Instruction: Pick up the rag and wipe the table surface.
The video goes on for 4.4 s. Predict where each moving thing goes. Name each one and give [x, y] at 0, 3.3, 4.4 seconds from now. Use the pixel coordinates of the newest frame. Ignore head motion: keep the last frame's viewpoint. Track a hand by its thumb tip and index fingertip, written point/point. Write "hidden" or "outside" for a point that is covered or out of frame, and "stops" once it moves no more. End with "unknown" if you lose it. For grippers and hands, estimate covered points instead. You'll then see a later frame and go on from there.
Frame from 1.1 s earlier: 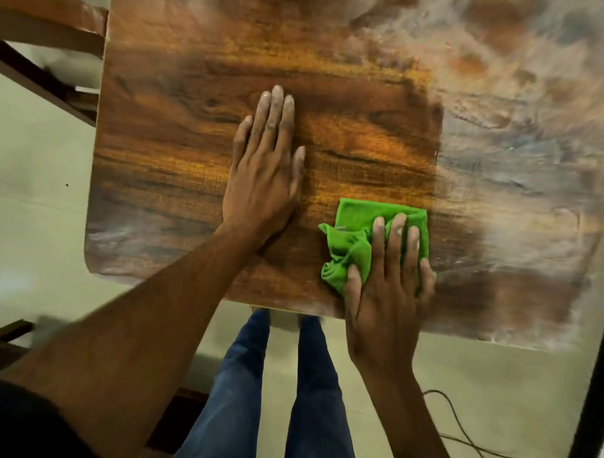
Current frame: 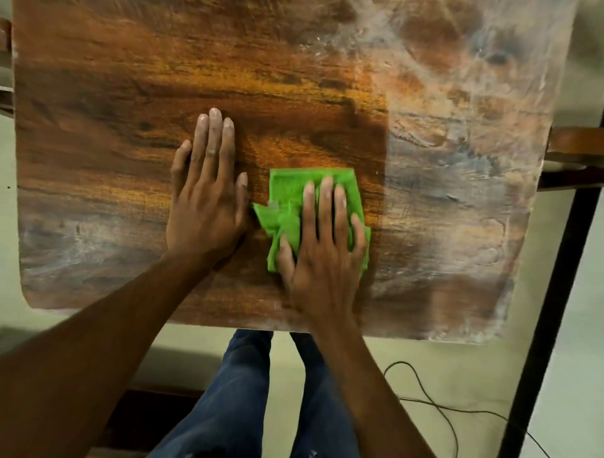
green cleaning rag: [312, 219] [440, 291] [468, 282]
left hand: [238, 170]/[218, 119] [341, 206]/[322, 162] [332, 204]/[319, 160]
right hand: [284, 236]/[315, 191] [424, 318]/[448, 277] [458, 301]/[484, 267]

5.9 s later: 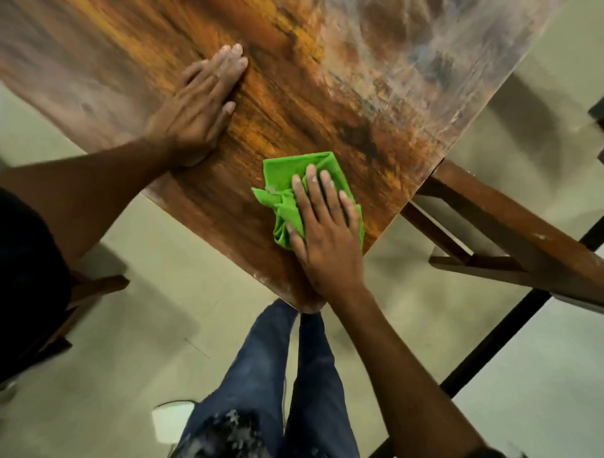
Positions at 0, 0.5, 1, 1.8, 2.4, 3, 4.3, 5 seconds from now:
green cleaning rag: [307, 198] [317, 217] [317, 217] [317, 217] [236, 191] [347, 173] outside [353, 10]
left hand: [232, 102]/[241, 58] [254, 201]/[227, 127] [245, 146]/[192, 42] [260, 237]/[210, 212] [259, 264]/[218, 263] [279, 201]/[240, 184] [296, 74]/[256, 47] [299, 75]/[258, 49]
right hand: [291, 224]/[306, 177] [352, 160]/[378, 96] [569, 58]/outside [345, 184]/[319, 123] [242, 239]/[211, 200] [363, 216]/[345, 168] outside [347, 34]/outside

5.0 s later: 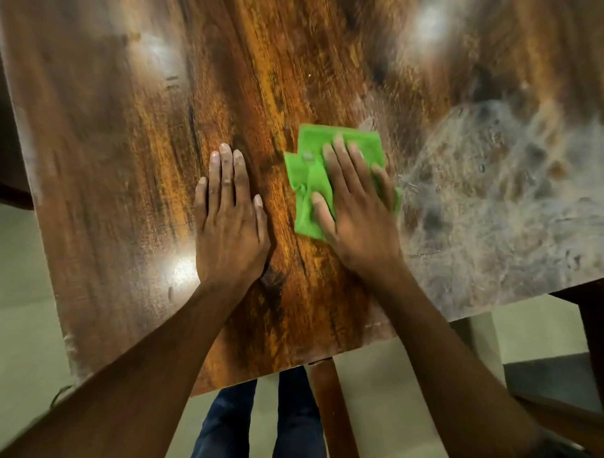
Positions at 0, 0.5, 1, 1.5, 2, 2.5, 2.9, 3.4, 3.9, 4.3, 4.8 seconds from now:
green cleaning rag: [340, 179] [354, 136] [399, 228] [409, 207] [383, 273] [375, 108] [433, 167] [428, 204] [386, 133] [451, 234] [454, 232]
left hand: [252, 195]/[229, 150] [255, 195]/[235, 152] [258, 198]/[236, 154] [259, 198]/[235, 155] [340, 209]/[320, 167] [352, 212]/[324, 170] [353, 214]/[325, 171] [351, 214]/[326, 172] [350, 213]/[327, 171] [352, 215]/[329, 171] [530, 258]/[511, 172]
right hand: [318, 195]/[334, 148] [345, 156]/[353, 113] [386, 247]/[401, 202] [406, 238]/[413, 196] [379, 302]/[386, 257] [367, 120]/[377, 76] [437, 187]/[444, 144] [432, 217]/[440, 173] [388, 155]/[391, 112] [450, 254]/[462, 210] outside

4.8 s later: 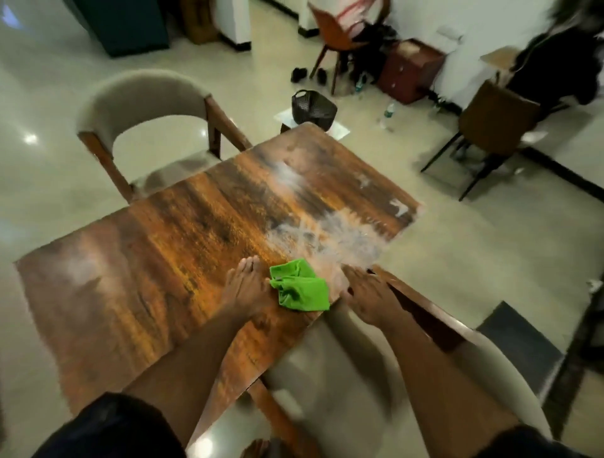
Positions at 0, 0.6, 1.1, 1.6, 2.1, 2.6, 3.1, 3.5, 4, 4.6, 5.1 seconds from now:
left hand: [264, 279]/[253, 259] [408, 337]/[410, 298] [486, 435]/[493, 386] outside outside/[534, 424] outside/[571, 399] outside/[602, 366] outside/[599, 299] [591, 266]/[571, 246] [520, 253]/[488, 258] [460, 247]/[436, 248]
right hand: [340, 282]/[346, 272] [515, 412]/[538, 381] outside outside outside outside outside outside outside [542, 210]/[511, 199] [496, 186]/[450, 180]

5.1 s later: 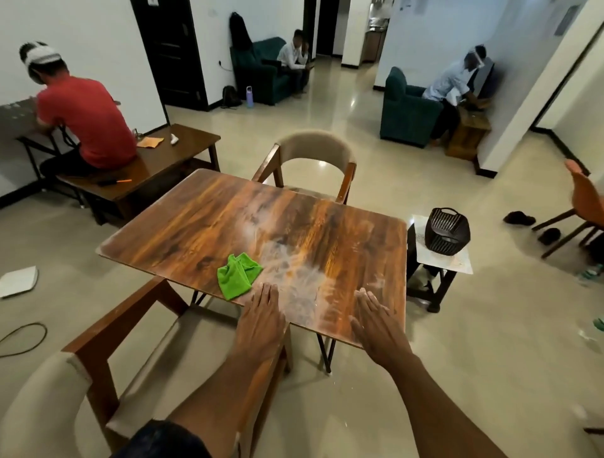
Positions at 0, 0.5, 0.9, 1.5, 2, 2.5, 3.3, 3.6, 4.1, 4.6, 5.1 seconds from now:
green cleaning rag: [238, 275] [238, 275] [238, 275] [246, 267] [267, 252] [276, 253] [282, 253] [268, 267] [295, 253] [271, 298] [301, 255]
left hand: [280, 325]/[271, 307] [252, 284]/[240, 268] [232, 268]/[223, 257] [227, 265]/[224, 255] [238, 254]/[239, 241] [239, 255]/[239, 241] [240, 255]/[240, 242] [240, 254]/[241, 241] [241, 255]/[241, 241] [267, 256]/[270, 244] [267, 257]/[269, 244]
right hand: [352, 313]/[360, 295] [306, 267]/[310, 250] [266, 276]/[271, 265] [235, 261]/[250, 250] [259, 250]/[269, 239] [269, 248]/[281, 239] [276, 250]/[288, 239] [258, 268]/[272, 255] [288, 251]/[298, 241] [264, 300]/[274, 279] [292, 250]/[305, 242]

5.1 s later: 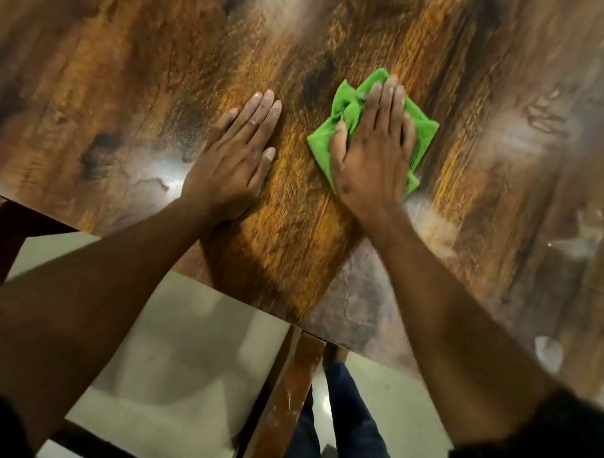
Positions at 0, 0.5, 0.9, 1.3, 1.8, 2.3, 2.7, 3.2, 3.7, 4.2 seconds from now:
green cleaning rag: [372, 134] [307, 262] [399, 153] [338, 255] [394, 221] [398, 223] [419, 201] [432, 243] [397, 328] [560, 364]
left hand: [272, 147]/[276, 98] [274, 147]/[279, 98] [274, 149]/[276, 100] [276, 152]/[280, 102] [301, 163]/[307, 114] [329, 194]/[332, 146] [328, 194]/[333, 146] [329, 193]/[333, 144] [328, 197]/[338, 148] [469, 264]/[478, 206]
right hand: [348, 123]/[392, 89] [283, 272]/[309, 221] [372, 154]/[407, 114] [318, 264]/[353, 215] [367, 231]/[401, 183] [370, 218]/[412, 179] [392, 206]/[419, 155] [405, 240]/[432, 198] [363, 338]/[390, 290] [543, 352]/[573, 313]

